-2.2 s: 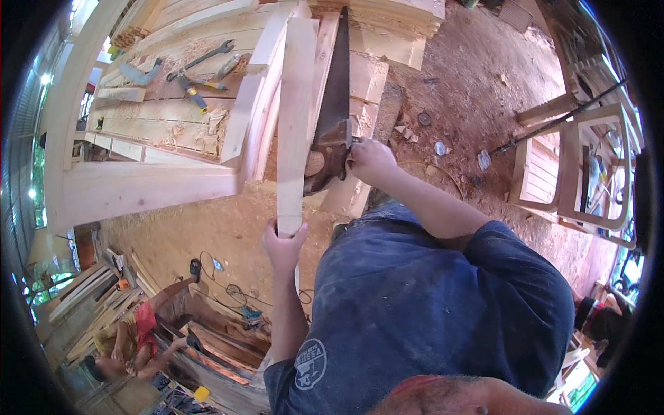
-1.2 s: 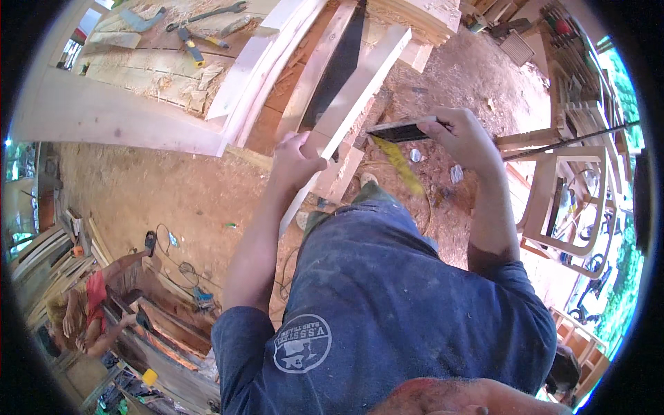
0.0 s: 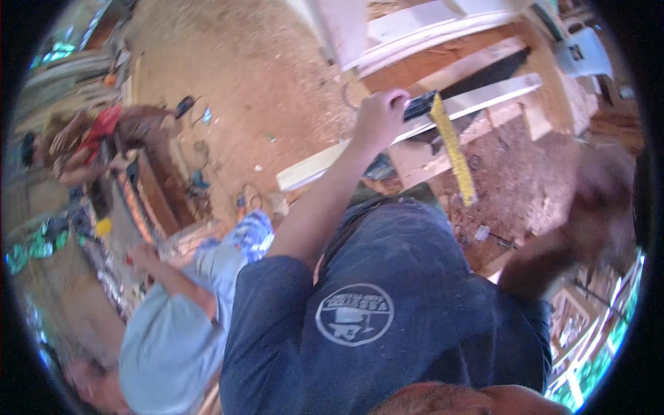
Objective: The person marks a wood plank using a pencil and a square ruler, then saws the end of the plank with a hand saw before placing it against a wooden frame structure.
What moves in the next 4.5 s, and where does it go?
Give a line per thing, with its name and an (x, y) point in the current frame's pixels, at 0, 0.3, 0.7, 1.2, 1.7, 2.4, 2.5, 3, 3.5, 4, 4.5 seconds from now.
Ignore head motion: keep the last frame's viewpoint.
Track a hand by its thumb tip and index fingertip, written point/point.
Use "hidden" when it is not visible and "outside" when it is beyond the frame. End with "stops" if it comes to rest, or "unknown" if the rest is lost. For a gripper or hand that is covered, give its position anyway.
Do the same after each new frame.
yellow pencil: hidden hidden (512, 82) (476, 121) (473, 136) (464, 137) (465, 138) (466, 135) (464, 139) (469, 146) (468, 137)
left hand: (409, 100)/(408, 97) (399, 94)/(398, 93) (402, 103)/(400, 100) (411, 124)/(402, 101) (414, 131)/(406, 107) (411, 134)/(404, 110) stops
right hand: (528, 149)/(531, 131) (583, 214)/(594, 192) (493, 85)/(493, 74) (466, 119)/(463, 113) (461, 135)/(462, 129) (455, 138)/(458, 131) (456, 138)/(458, 132) (455, 135)/(460, 130) (455, 136)/(462, 135) (459, 143)/(466, 142) (459, 138)/(465, 134)

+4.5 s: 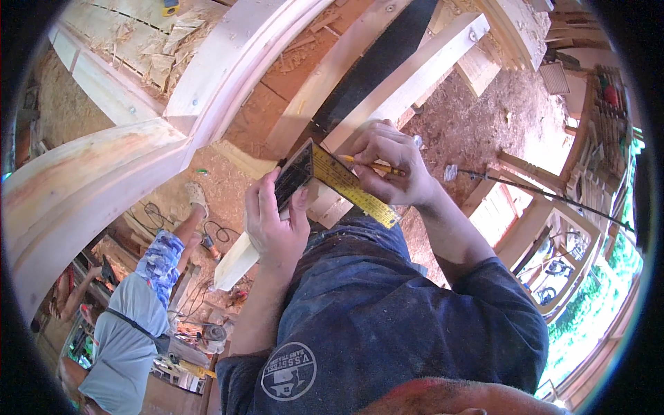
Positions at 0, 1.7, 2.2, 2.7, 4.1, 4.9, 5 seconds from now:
long pale wood plank: (343, 139) (343, 139) (343, 139) (322, 142) (230, 161) (214, 155) (224, 148)
hand saw with dark blade: (360, 82) (360, 82) (360, 82) (360, 82) (439, 163) (557, 379) (534, 380)
square ruler with yellow blade and black handle: (327, 168) (319, 69) (227, 31) (216, 20) stops
left hand: (302, 188)/(275, 169) (238, 109)/(242, 102) (202, 21)/(204, 21) (309, 170)/(283, 134) (224, 191)/(207, 175) (223, 182)/(202, 169) (226, 178)/(203, 165)

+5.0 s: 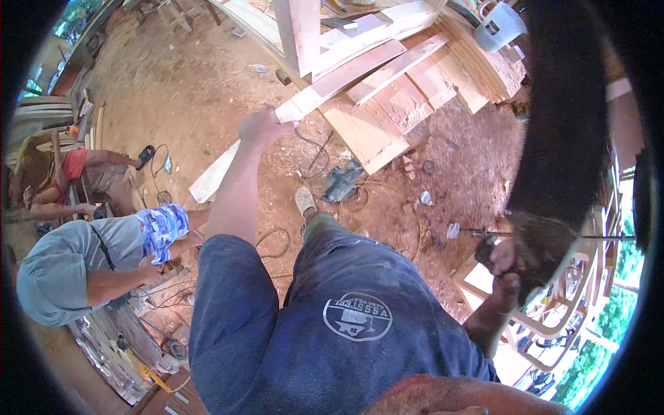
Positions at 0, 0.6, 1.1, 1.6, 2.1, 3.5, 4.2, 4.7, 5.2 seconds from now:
hand saw with dark blade: (560, 156) (339, 139) (336, 144) (336, 142) (352, 161) (298, 102) (282, 90) (291, 94) (338, 141)
left hand: (293, 125)/(272, 119) (281, 104)/(270, 122) (281, 102)/(265, 123) (282, 101)/(266, 124) (282, 103)/(266, 125) (284, 103)/(266, 124) (284, 106)/(267, 127) (286, 133)/(279, 115) (274, 124)/(271, 110)
right hand: (502, 278)/(515, 244) (382, 205)/(389, 174) (381, 214)/(385, 180) (380, 210)/(384, 178) (394, 227)/(396, 194) (334, 158)/(335, 134) (316, 146)/(318, 122) (321, 141)/(325, 117) (380, 208)/(382, 180)

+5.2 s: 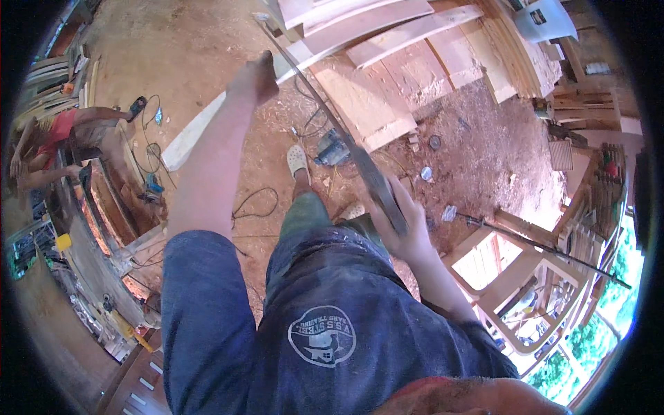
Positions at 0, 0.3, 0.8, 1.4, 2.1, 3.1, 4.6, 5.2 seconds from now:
long pale wood plank: (292, 58) (296, 59) (290, 58) (294, 56) (294, 57) (310, 51) (296, 56) (302, 52)
hand saw with dark blade: (332, 119) (353, 140) (352, 156) (352, 153) (359, 178) (284, 32) (293, 60) (282, 34)
left hand: (265, 82)/(265, 65) (270, 82)/(268, 63) (262, 81)/(264, 63) (264, 81)/(264, 65) (266, 81)/(265, 63) (281, 82)/(275, 59) (268, 79)/(266, 59) (272, 85)/(269, 67)
right hand: (373, 209)/(382, 174) (393, 233)/(403, 194) (386, 237)/(394, 201) (382, 233)/(390, 196) (394, 253)/(405, 217) (309, 101)/(318, 75) (326, 137)/(335, 103) (307, 103)/(316, 74)

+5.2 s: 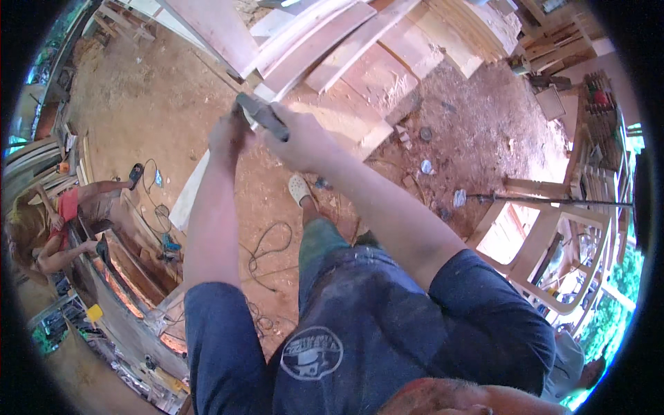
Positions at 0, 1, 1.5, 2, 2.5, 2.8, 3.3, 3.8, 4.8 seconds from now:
hand saw with dark blade: (233, 89) (355, 200) (263, 121) (248, 96) (343, 188) (237, 93) (345, 192) (244, 95) (357, 196)
right hand: (275, 144)/(276, 115) (399, 267)/(401, 229) (314, 181)/(315, 150) (291, 155)/(292, 127) (395, 255)/(396, 217) (274, 141)/(278, 115) (398, 262)/(399, 221) (287, 152)/(288, 121) (411, 265)/(412, 227)

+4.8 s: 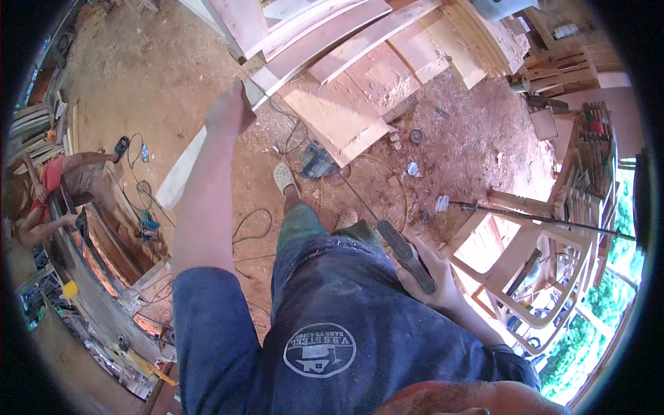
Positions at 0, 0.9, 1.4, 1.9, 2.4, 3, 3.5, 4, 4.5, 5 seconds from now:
hand saw with dark blade: (353, 190) (306, 137) (347, 179) (255, 71) (268, 87) (336, 163) (288, 115) (254, 62) (338, 159) (310, 136)
right hand: (399, 265)/(404, 227) (356, 214)/(358, 177) (390, 257)/(397, 215) (295, 143)/(298, 118) (307, 153)/(311, 124) (390, 248)/(393, 205) (341, 200)/(344, 159) (282, 121)/(289, 103) (388, 248)/(393, 205) (369, 227)/(373, 186)

